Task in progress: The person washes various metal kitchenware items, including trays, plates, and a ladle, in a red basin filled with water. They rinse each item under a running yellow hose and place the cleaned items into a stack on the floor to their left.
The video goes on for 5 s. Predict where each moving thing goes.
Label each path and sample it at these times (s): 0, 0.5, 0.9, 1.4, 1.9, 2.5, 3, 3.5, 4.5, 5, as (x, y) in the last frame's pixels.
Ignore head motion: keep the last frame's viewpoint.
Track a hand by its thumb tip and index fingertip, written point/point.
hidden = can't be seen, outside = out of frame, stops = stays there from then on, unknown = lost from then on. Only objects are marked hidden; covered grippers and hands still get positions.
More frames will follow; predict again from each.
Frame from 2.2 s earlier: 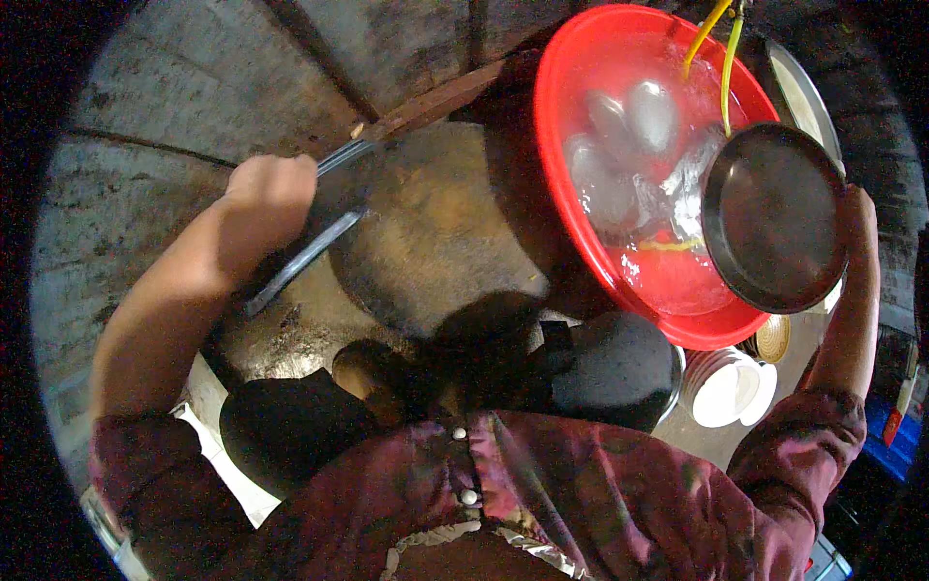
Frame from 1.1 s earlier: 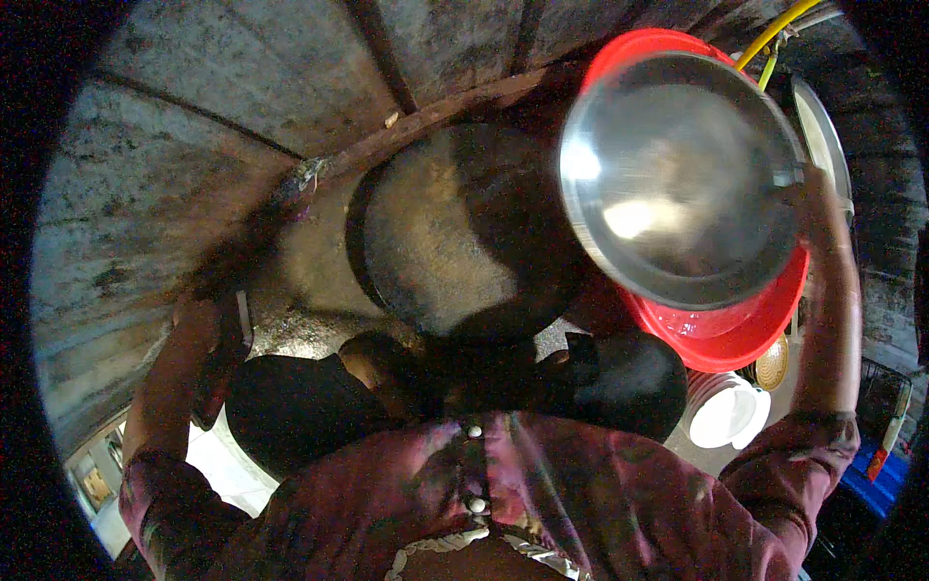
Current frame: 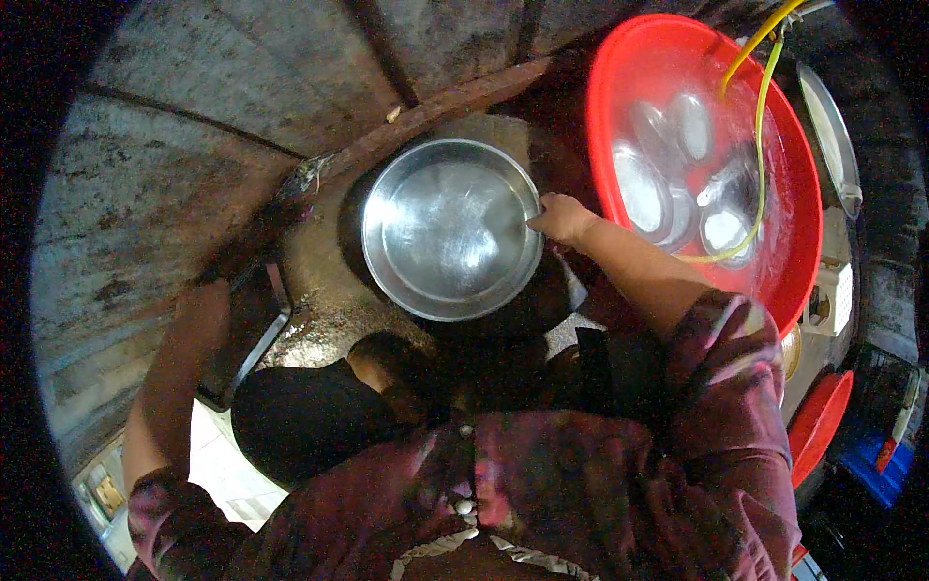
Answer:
stack of rectangular steel trays: (244, 331) (309, 228) (447, 235) (447, 240) (478, 224) stops
oval steel plate: (642, 192) (642, 192) (642, 192) (663, 193) (745, 232) (711, 228) (704, 212) (693, 198) (703, 200) (681, 189)
oval steel plate: hidden hidden hidden hidden hidden hidden hidden (681, 219) (684, 211) (706, 224)
left hand: (219, 315)/(218, 299) (245, 223)/(267, 181) (408, 214)/(424, 189) (422, 157)/(422, 142) (646, 211)/(634, 201) (622, 187)/(614, 184) (626, 170)/(612, 167) (633, 166)/(623, 161) (644, 179)/(642, 177) (629, 160)/(615, 149)
right hand: (530, 225)/(535, 225) (642, 160)/(629, 145) (641, 222)/(645, 224) (656, 233)/(657, 235) (698, 262)/(696, 267) (667, 271)/(664, 259) (671, 230)/(665, 225) (694, 230)/(690, 222) (705, 219)/(693, 217) (726, 233)/(722, 240)

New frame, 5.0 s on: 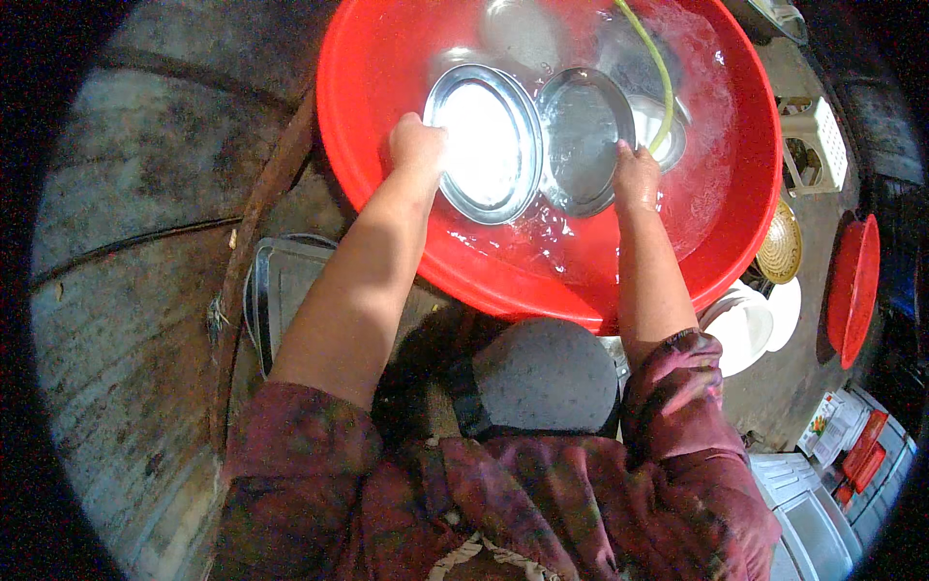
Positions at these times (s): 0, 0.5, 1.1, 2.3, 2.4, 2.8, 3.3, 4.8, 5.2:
oval steel plate: (482, 144) (444, 90) hidden hidden hidden hidden hidden hidden hidden
oval steel plate: (585, 141) (602, 78) (377, 174) (366, 206) (365, 206) (365, 208) hidden hidden hidden
oval steel plate: hidden (513, 177) (511, 175) (561, 175) (567, 166) (505, 63) (362, 200) hidden hidden
oval steel plate: (462, 73) (462, 73) (462, 73) (462, 73) (462, 73) (462, 73) (451, 84) (355, 172) (371, 197)
left hand: (437, 133)/(422, 128) (403, 78)/(391, 71) (330, 180)/(332, 137) (324, 211)/(331, 181) (323, 211)/(330, 181) (313, 199)/(327, 184) (329, 218)/(321, 191) (312, 209)/(319, 194) (328, 224)/(317, 196)
right hand: (616, 140)/(619, 149) (648, 112)/(646, 95) (540, 132)/(543, 142) (606, 138)/(607, 134) (613, 126)/(611, 124) (586, 9)/(589, 5) (467, 84)/(481, 84) (417, 182)/(424, 196) (522, 89)/(531, 84)

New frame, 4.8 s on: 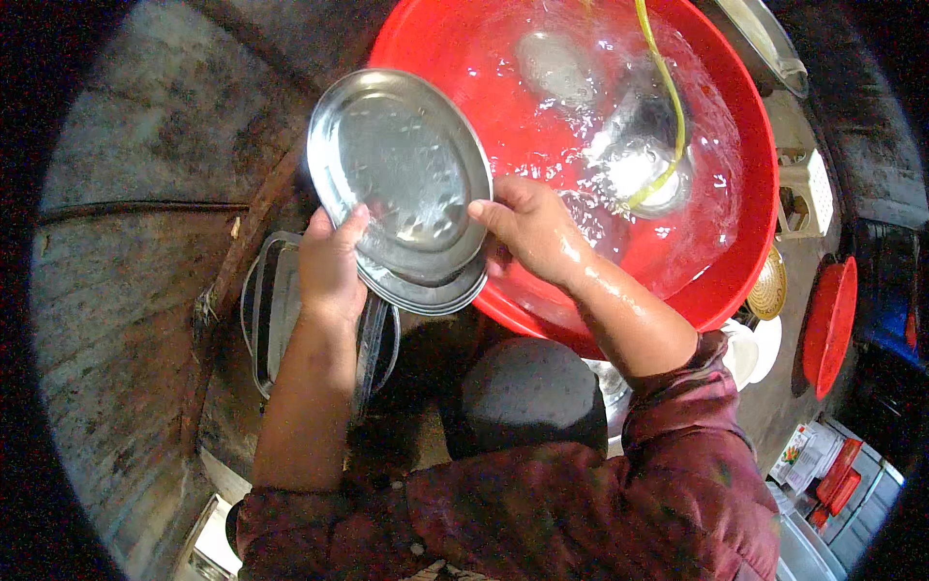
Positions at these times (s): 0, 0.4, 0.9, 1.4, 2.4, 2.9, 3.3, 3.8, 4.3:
oval steel plate: (401, 174) (411, 208) (409, 208) (413, 209) (406, 193) (410, 193) (406, 196) (420, 191) (415, 189)
oval steel plate: (556, 70) (556, 70) (532, 129) (527, 140) (625, 242) (585, 215) (581, 218) (612, 202) (652, 121)
left hand: (355, 204)/(361, 190) (370, 223)/(357, 192) (367, 224)/(363, 197) (371, 230)/(361, 203) (370, 227)/(361, 200) (373, 224)/(364, 197) (368, 225)/(361, 198) (374, 224)/(367, 197) (362, 208)/(364, 197)
right hand: (483, 195)/(484, 210) (549, 119)/(556, 116) (529, 152)/(534, 153) (564, 140)/(563, 142) (651, 206)/(666, 213) (624, 215)/(633, 218) (631, 202)/(634, 204) (667, 192)/(666, 183) (712, 119)/(725, 118)

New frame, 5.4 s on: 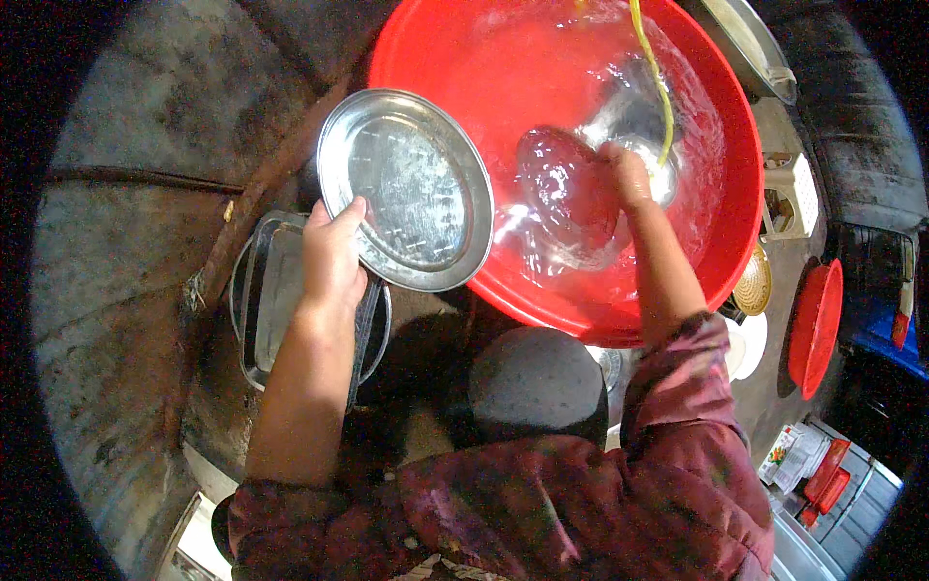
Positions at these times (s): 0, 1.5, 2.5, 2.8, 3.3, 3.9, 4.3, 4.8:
oval steel plate: (569, 186) (405, 189) (399, 188) (403, 188) (379, 209) hidden hidden hidden
oval steel plate: (559, 240) (555, 229) (604, 206) (652, 189) (443, 155) (394, 184) (402, 182) (411, 204)
oval steel plate: hidden hidden hidden (571, 236) (571, 236) (521, 218) (560, 153) (420, 133)
left hand: (357, 198)/(357, 188) (363, 197)/(361, 189) (352, 200)/(351, 184) (353, 198)/(354, 183) (334, 184)/(357, 171) (356, 202)/(364, 192) (359, 195)/(368, 185) (332, 187)/(360, 167)
right hand: (598, 157)/(600, 163) (581, 196)/(576, 182) (640, 202)/(639, 196) (680, 173)/(686, 168) (519, 120)/(528, 114) (553, 184)/(554, 173) (610, 157)/(613, 156) (474, 117)/(487, 131)

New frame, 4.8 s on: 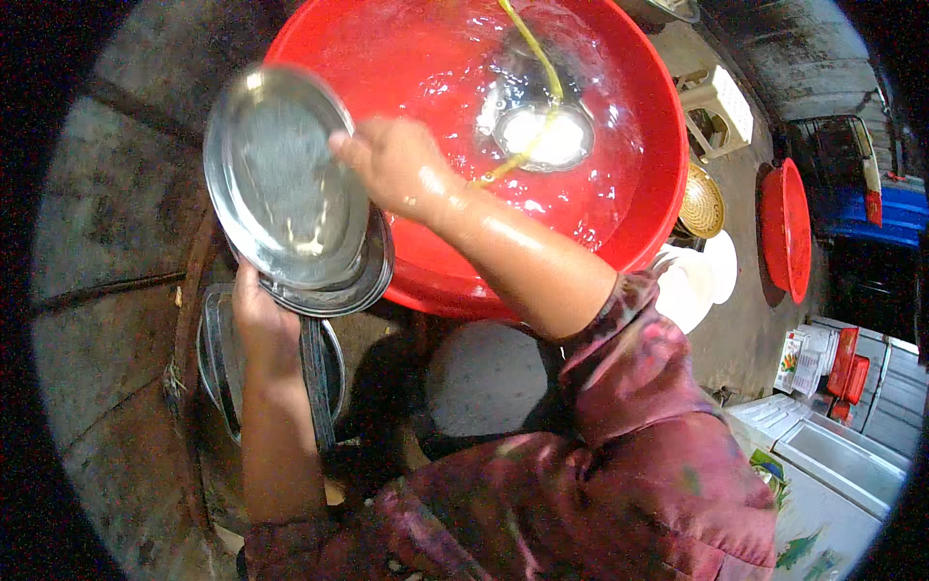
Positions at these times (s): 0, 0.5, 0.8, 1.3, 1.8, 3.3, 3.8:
oval steel plate: (286, 177) (297, 216) (299, 225) (301, 222) (276, 230) (256, 392) hidden
oval steel plate: (543, 135) (543, 135) (546, 135) (611, 147) (654, 146) (247, 352) (258, 372)
left hand: (245, 248)/(266, 221) (256, 247)/(270, 238) (270, 255)/(269, 244) (267, 245)/(270, 235) (240, 249)/(240, 238) (198, 355)/(232, 349) (236, 376)/(219, 364)
right hand: (337, 142)/(361, 148) (550, 159)/(565, 159) (541, 170)/(554, 166) (637, 135)/(643, 142) (690, 121)/(693, 128) (297, 296)/(304, 276) (367, 143)/(370, 132)

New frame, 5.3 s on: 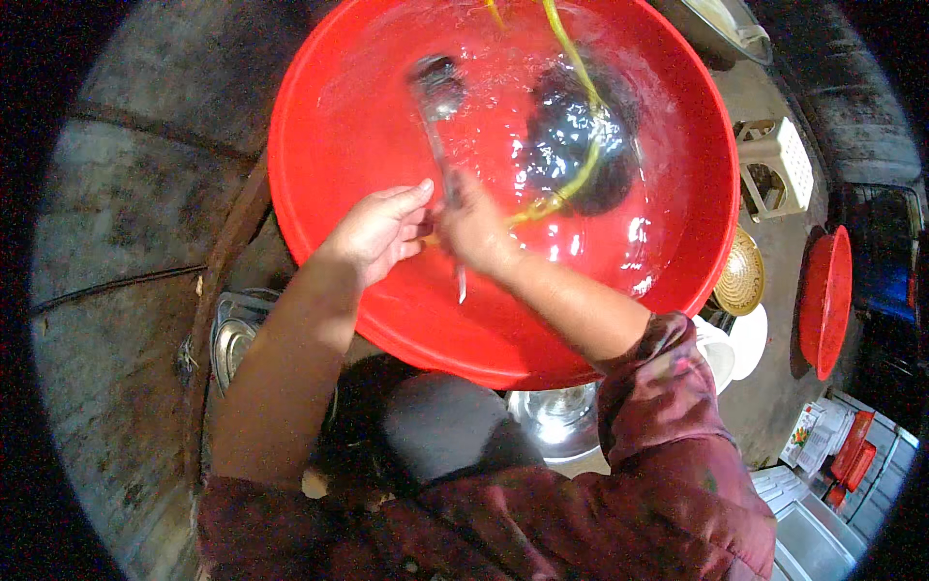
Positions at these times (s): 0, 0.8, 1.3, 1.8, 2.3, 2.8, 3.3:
pair of steel ladles: (444, 160) (357, 200) (360, 209) (339, 235) (314, 251) (250, 299) (278, 331)
perforated steel ladle: hidden hidden hidden (628, 136) (459, 139) (241, 310) (286, 330)
left hand: (423, 190)/(438, 196) (370, 216)/(368, 214) (372, 219)/(370, 218) (357, 256)/(355, 246) (353, 243)/(356, 250) (254, 312)/(246, 289) (205, 354)/(215, 353)
right hand: (438, 211)/(440, 186) (599, 149)/(616, 150) (571, 144)/(562, 151) (617, 166)/(621, 171) (478, 221)/(480, 233) (212, 324)/(223, 317) (252, 304)/(252, 314)

